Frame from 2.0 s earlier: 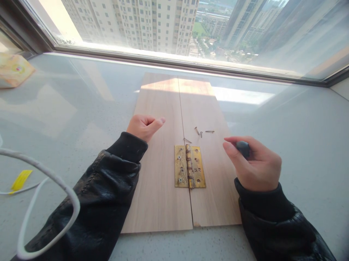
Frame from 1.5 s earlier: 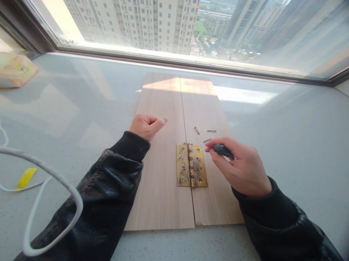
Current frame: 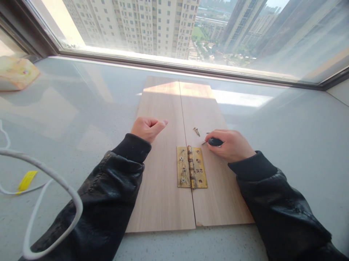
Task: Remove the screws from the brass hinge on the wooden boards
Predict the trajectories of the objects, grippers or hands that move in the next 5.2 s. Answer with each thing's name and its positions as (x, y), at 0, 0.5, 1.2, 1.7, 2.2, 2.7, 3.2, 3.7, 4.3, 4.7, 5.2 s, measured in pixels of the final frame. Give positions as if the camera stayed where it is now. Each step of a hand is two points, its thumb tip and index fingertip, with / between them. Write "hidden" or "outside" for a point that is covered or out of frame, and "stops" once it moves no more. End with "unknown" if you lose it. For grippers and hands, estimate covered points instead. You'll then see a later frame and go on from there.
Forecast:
black-handled screwdriver: (215, 142) (214, 141) (222, 134) (217, 137) (217, 137) (216, 137) (215, 138) (215, 138) (211, 140) stops
metal screw: (204, 143) (201, 136) (199, 132) (199, 132) (199, 132) (199, 132) hidden hidden hidden hidden hidden
metal screw: (208, 133) (208, 133) (208, 133) (206, 135) (204, 133) (202, 133) stops
right hand: (211, 143)/(206, 142) (202, 141)/(203, 136) (212, 133)/(210, 127) (212, 136)/(206, 134) (213, 137)/(207, 136) (211, 137)/(204, 131) (210, 137)/(202, 131) (209, 138)/(201, 130) (206, 140)/(197, 127) (204, 140)/(195, 127) (205, 140)/(197, 129)

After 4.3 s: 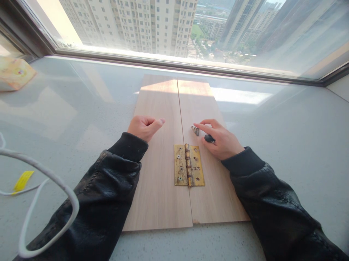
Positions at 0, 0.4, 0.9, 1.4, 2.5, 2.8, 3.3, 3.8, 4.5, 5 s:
right hand: (204, 138)/(195, 125) (202, 139)/(193, 125) (203, 138)/(195, 127) (207, 136)/(200, 127) (204, 133)/(203, 131) stops

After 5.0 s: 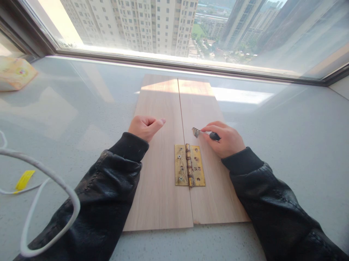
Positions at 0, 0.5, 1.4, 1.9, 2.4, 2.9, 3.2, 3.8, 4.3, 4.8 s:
black-handled screwdriver: (214, 136) (215, 138) (238, 133) (197, 138) (188, 144) (182, 145) (183, 142) (185, 146) (184, 142) (181, 145)
right hand: (205, 134)/(201, 132) (205, 135)/(201, 134) (218, 129)/(214, 132) (202, 123)/(193, 135) (190, 135)/(186, 146) (181, 144)/(181, 141) (191, 131)/(177, 146) (185, 143)/(186, 142) (188, 136)/(182, 138) (184, 134)/(172, 149)

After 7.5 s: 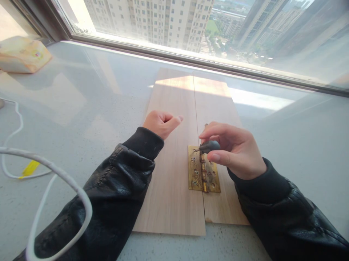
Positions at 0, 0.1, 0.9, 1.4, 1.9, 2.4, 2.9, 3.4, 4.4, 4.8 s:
black-handled screwdriver: (209, 146) (210, 145) (213, 151) (214, 150) (214, 149) (211, 155) (215, 144) (214, 149) (214, 146) (208, 146)
right hand: (204, 156)/(202, 142) (208, 154)/(209, 142) (212, 162)/(204, 145) (221, 155)/(202, 146) (220, 162)/(209, 148) (220, 155)/(203, 150) (216, 154)/(212, 141) (229, 149)/(206, 140) (226, 143)/(206, 143) (209, 153)/(206, 141)

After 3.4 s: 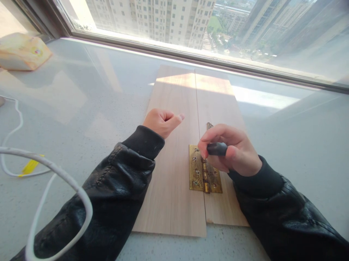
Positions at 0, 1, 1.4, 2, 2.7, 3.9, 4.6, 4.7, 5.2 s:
black-handled screwdriver: (216, 149) (216, 145) (210, 145) (213, 137) (214, 142) (215, 143) (217, 144) (217, 147) (213, 147)
right hand: (232, 148)/(207, 139) (228, 142)/(208, 142) (211, 153)/(208, 140) (202, 147)/(212, 133) (220, 147)/(211, 132) (215, 156)/(211, 137) (228, 148)/(214, 135) (227, 156)/(213, 139) (225, 144)/(209, 132)

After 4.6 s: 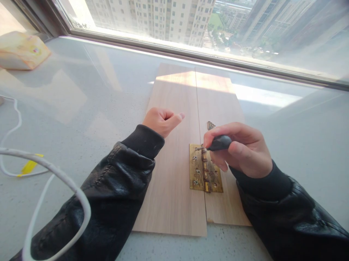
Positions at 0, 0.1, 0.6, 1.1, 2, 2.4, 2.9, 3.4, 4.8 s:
black-handled screwdriver: (218, 144) (218, 147) (215, 146) (217, 147) (222, 144) (220, 141) (216, 146) (217, 144) (214, 197)
right hand: (230, 148)/(215, 135) (229, 157)/(214, 139) (226, 144)/(210, 132) (217, 157)/(212, 137) (222, 155)/(222, 135) (232, 141)/(210, 136) (225, 146)/(206, 137) (223, 152)/(209, 140) (197, 161)/(190, 158)

